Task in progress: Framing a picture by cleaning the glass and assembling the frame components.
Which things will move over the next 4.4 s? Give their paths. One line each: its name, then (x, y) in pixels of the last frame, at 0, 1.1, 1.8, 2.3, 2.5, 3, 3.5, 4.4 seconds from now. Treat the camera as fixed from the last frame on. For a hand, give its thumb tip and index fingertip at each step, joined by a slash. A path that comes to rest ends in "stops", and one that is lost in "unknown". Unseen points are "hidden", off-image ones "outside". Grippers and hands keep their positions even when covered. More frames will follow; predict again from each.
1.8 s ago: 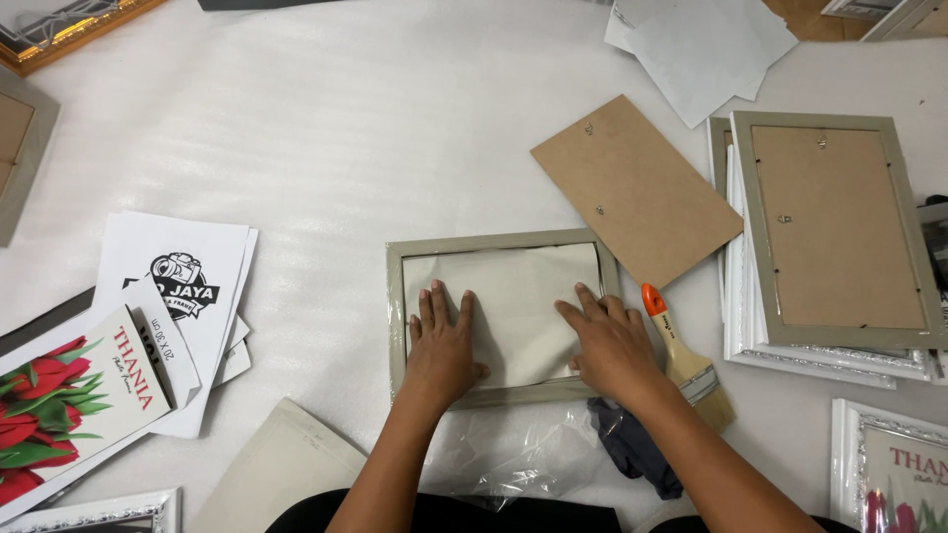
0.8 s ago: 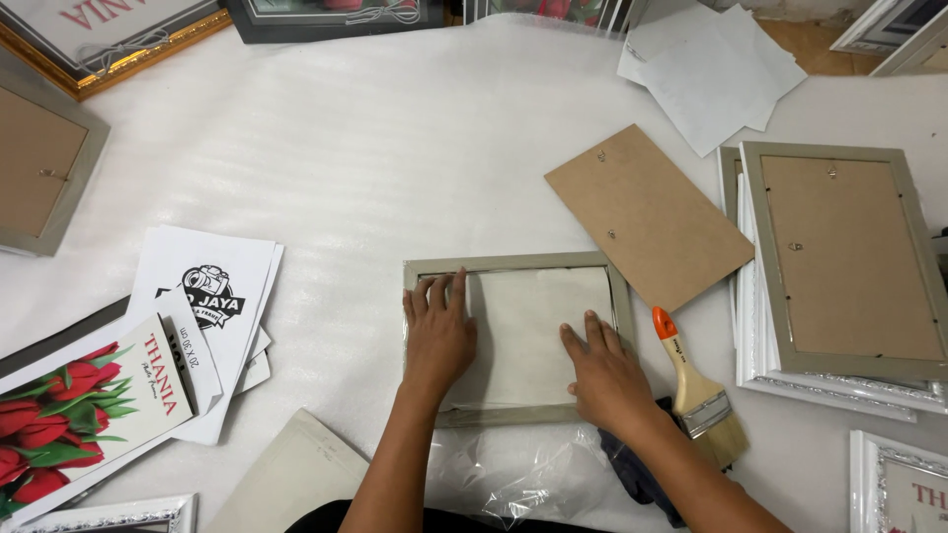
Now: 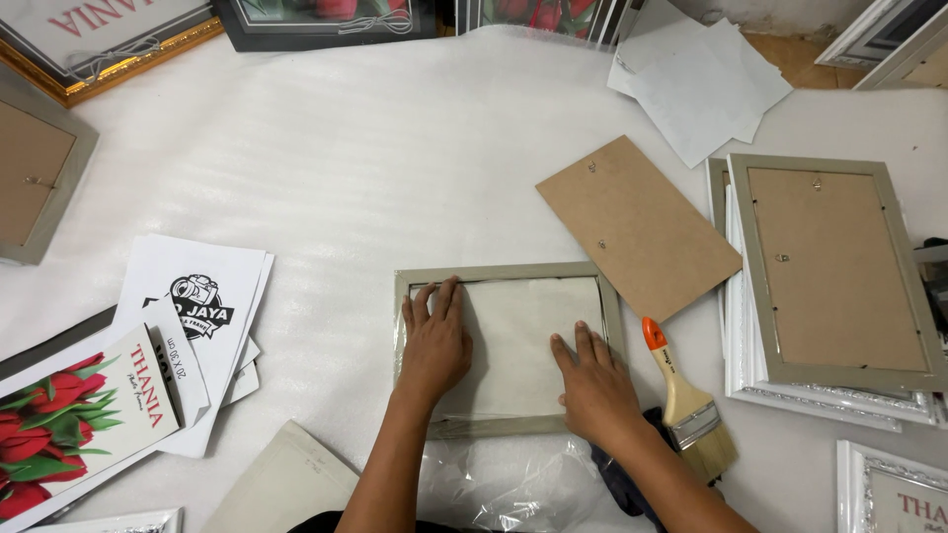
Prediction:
clear plastic sheet: (510, 481) (510, 481) (510, 481) (510, 481) (510, 481) (510, 481) (510, 481) (505, 396)
left hand: (456, 333)/(454, 288) (478, 327)/(467, 292) (492, 335)/(485, 303) (491, 398)/(481, 307) (485, 395)/(475, 306) (420, 402)/(389, 311) (431, 391)/(392, 299) (483, 371)/(480, 385)
right hand: (569, 398)/(560, 337) (570, 397)/(559, 338) (581, 404)/(561, 339) (593, 397)/(572, 339) (597, 386)/(580, 337) (598, 386)/(586, 329) (593, 393)/(587, 330) (564, 344)/(567, 320)

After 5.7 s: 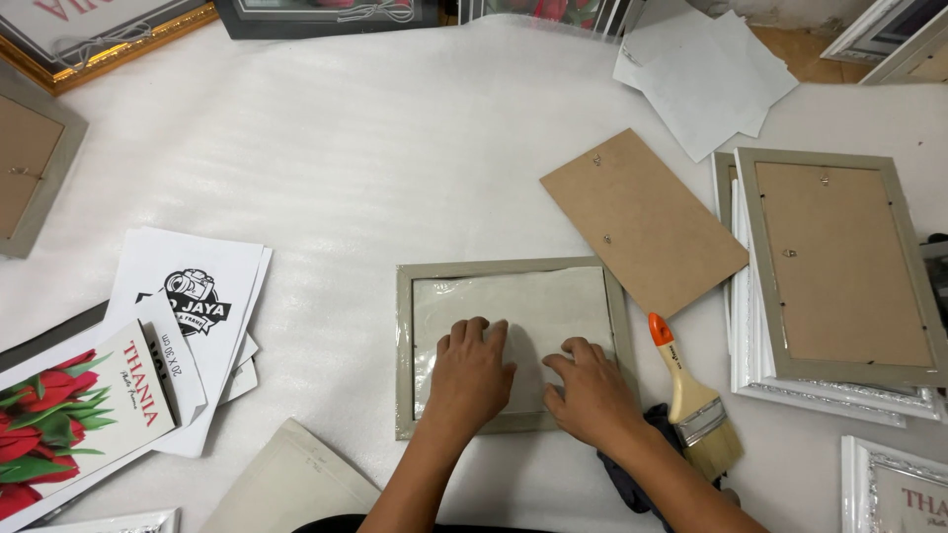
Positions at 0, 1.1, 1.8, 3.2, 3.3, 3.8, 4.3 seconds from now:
brown backing board: (644, 224) (649, 228) (647, 213) (780, 165) (773, 164) (664, 174) (515, 307)
clear plastic sheet: (511, 352) (516, 350) (508, 348) (512, 333) (520, 337) (521, 337) hidden
off-white paper insert: (514, 342) (514, 342) (518, 350) (537, 344) (543, 347) (539, 348) hidden
left hand: (507, 367)/(500, 325) (514, 380)/(508, 322) (526, 421)/(534, 369) (531, 395)/(536, 357) (526, 407)/(543, 367) (536, 447)/(548, 359) (391, 324)/(395, 305)
right hand: (552, 389)/(552, 363) (641, 312)/(677, 313) (702, 279)/(698, 281) (810, 282)/(818, 301) (804, 286)/(807, 296) (760, 297)/(724, 271) (629, 365)/(615, 357)

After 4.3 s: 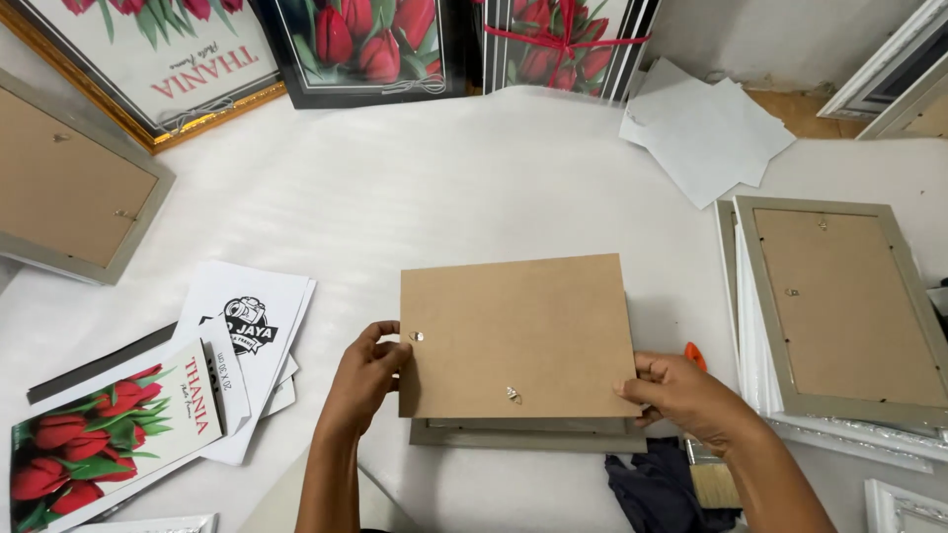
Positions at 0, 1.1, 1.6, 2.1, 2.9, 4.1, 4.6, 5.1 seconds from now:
grey-beige picture frame: (524, 397) (524, 397) (524, 397) (524, 397) (515, 367) (516, 367) (512, 358) (509, 361)
brown backing board: (515, 338) (513, 369) (516, 364) (518, 363) (514, 370) (516, 367) (507, 350) (507, 350)
left hand: (404, 345)/(409, 331) (425, 361)/(426, 345) (462, 408)/(446, 329) (487, 436)/(498, 357) (423, 369)/(425, 342) (432, 365)/(410, 356) unknown
right hand: (615, 387)/(605, 383) (601, 401)/(607, 357) (602, 397)/(607, 354) (593, 396)/(607, 359) (600, 432)/(586, 360) (586, 427)/(587, 375) (620, 382)/(616, 363) (612, 395)/(616, 386)

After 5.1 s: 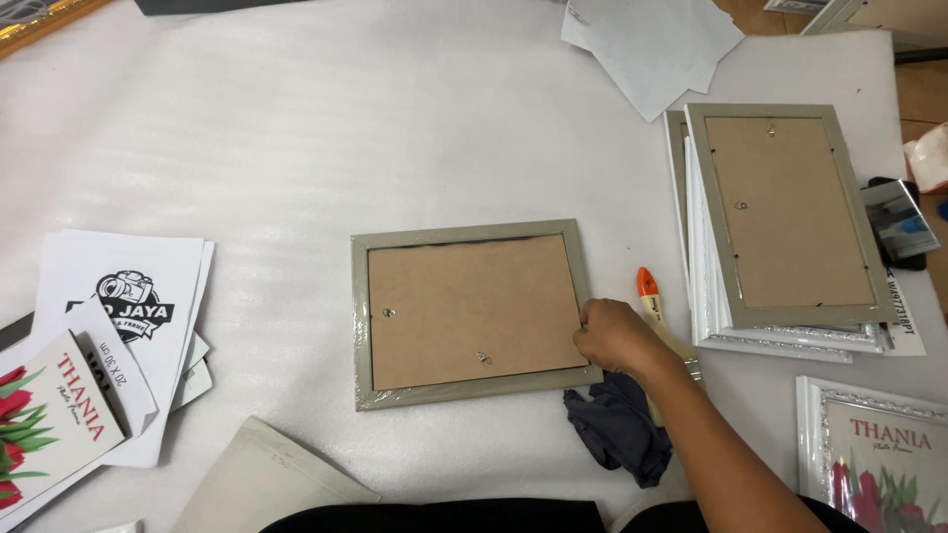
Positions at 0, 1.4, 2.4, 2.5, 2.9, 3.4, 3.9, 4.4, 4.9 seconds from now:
grey-beige picture frame: (474, 312) (475, 314) (479, 313) (480, 313) (482, 313) (482, 313) (483, 306) (497, 314) (495, 312)
brown backing board: (474, 312) (478, 313) (485, 310) (486, 310) (485, 312) (485, 313) (483, 305) (497, 315) (495, 313)
left hand: outside (527, 378)/(547, 327) (535, 378)/(546, 314) (534, 377)/(545, 314) (529, 376)/(542, 320) (535, 370)/(539, 326) (394, 359)/(356, 333) (411, 376)/(375, 347) (411, 408)/(419, 321)
right hand: (585, 337)/(586, 324) (601, 320)/(607, 312) (591, 304)/(603, 315) (591, 302)/(601, 314) (593, 306)/(605, 319) (586, 318)/(605, 317) (567, 337)/(602, 310) (579, 336)/(611, 310) (578, 339)/(609, 314)

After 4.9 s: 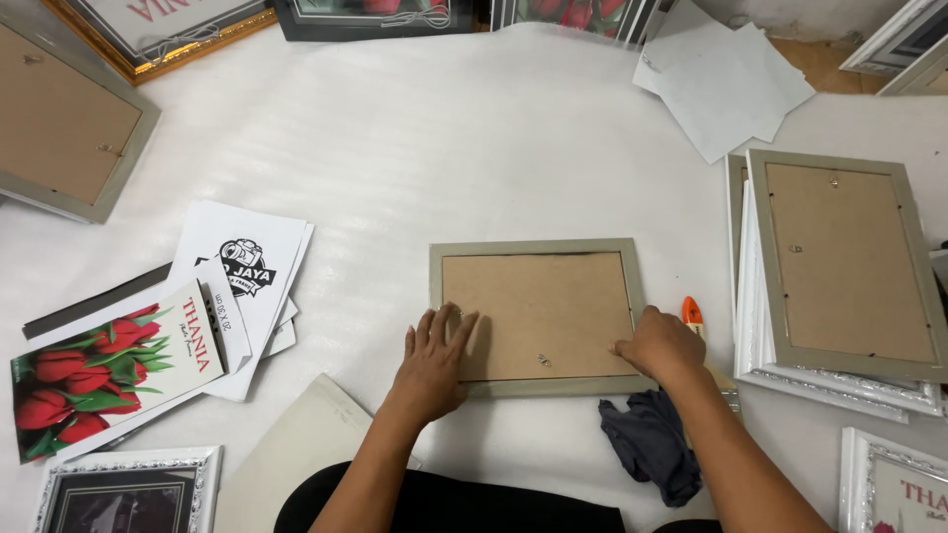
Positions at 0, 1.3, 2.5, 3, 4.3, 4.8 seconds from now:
grey-beige picture frame: (539, 315) (525, 335) (535, 334) (565, 333) (531, 329) (524, 324)
brown backing board: (539, 315) (532, 329) (535, 332) (565, 333) (531, 329) (524, 324)
left hand: (454, 389)/(471, 313) (471, 361)/(462, 342) (467, 353)/(467, 311) (460, 348)/(449, 342) (436, 351)/(418, 336) (556, 385)/(564, 331)
right hand: (616, 352)/(649, 334) (471, 403)/(457, 430) (610, 400)/(617, 377) (623, 373)/(668, 346) (638, 363)/(629, 341) (626, 351)/(620, 333)

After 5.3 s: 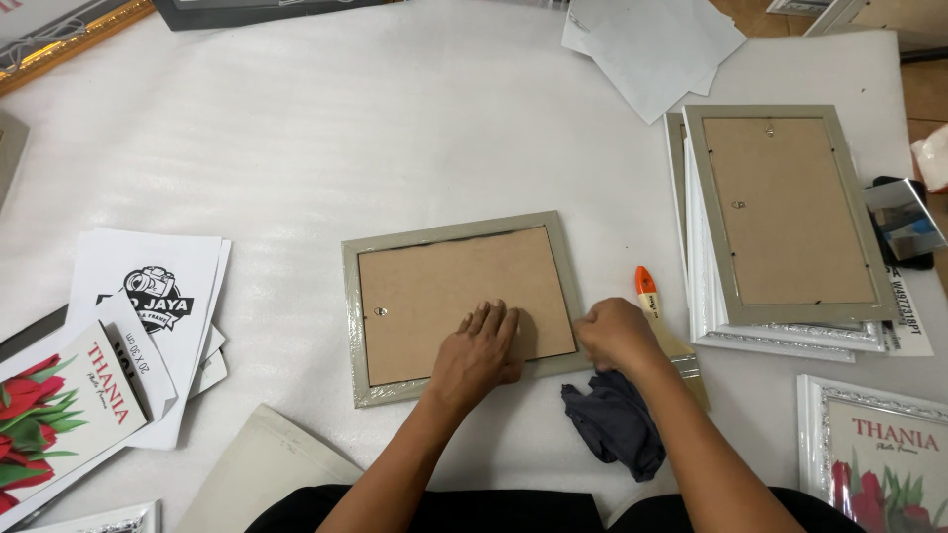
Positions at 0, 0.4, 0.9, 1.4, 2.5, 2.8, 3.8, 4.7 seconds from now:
right hand: (578, 335)/(581, 333) (550, 368)/(559, 427) (550, 361)/(546, 422) (549, 360)/(543, 417) (577, 347)/(568, 325) (575, 339)/(568, 321) (569, 299)/(584, 304) (571, 296)/(586, 308)

